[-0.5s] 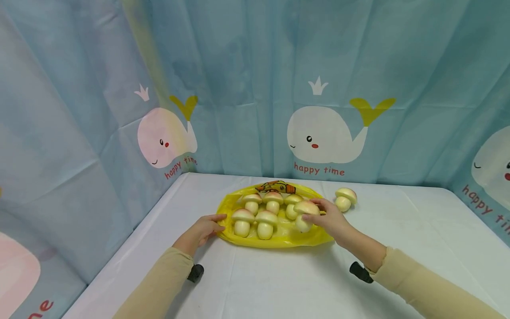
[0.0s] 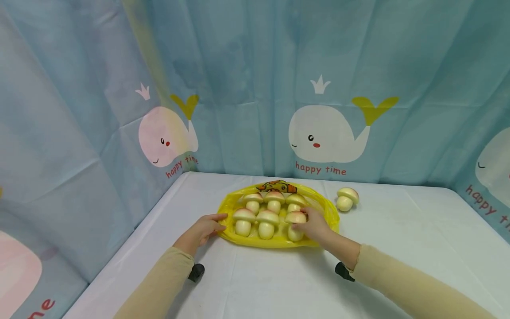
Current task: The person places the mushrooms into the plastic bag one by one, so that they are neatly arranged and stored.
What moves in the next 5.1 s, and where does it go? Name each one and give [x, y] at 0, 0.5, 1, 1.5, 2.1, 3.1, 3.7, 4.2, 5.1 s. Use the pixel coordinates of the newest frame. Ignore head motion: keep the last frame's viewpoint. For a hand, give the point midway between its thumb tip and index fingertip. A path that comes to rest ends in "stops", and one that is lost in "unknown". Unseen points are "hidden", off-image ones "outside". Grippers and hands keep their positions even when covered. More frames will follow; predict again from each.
right hand: [293, 219] [286, 219] [287, 219] [290, 218] [310, 201] [342, 184] [346, 192] stops

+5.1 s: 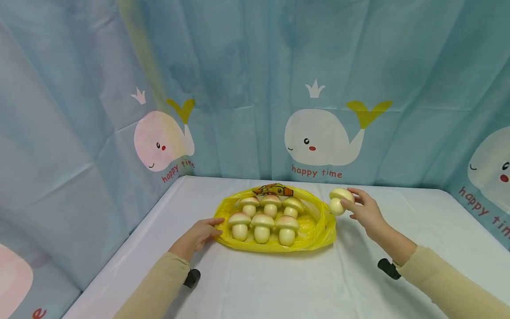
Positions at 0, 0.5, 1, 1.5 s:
cream toy mushroom: [339, 201] [321, 209] [311, 217] [311, 222]
right hand: [341, 194] [320, 202] [306, 212] [306, 218]

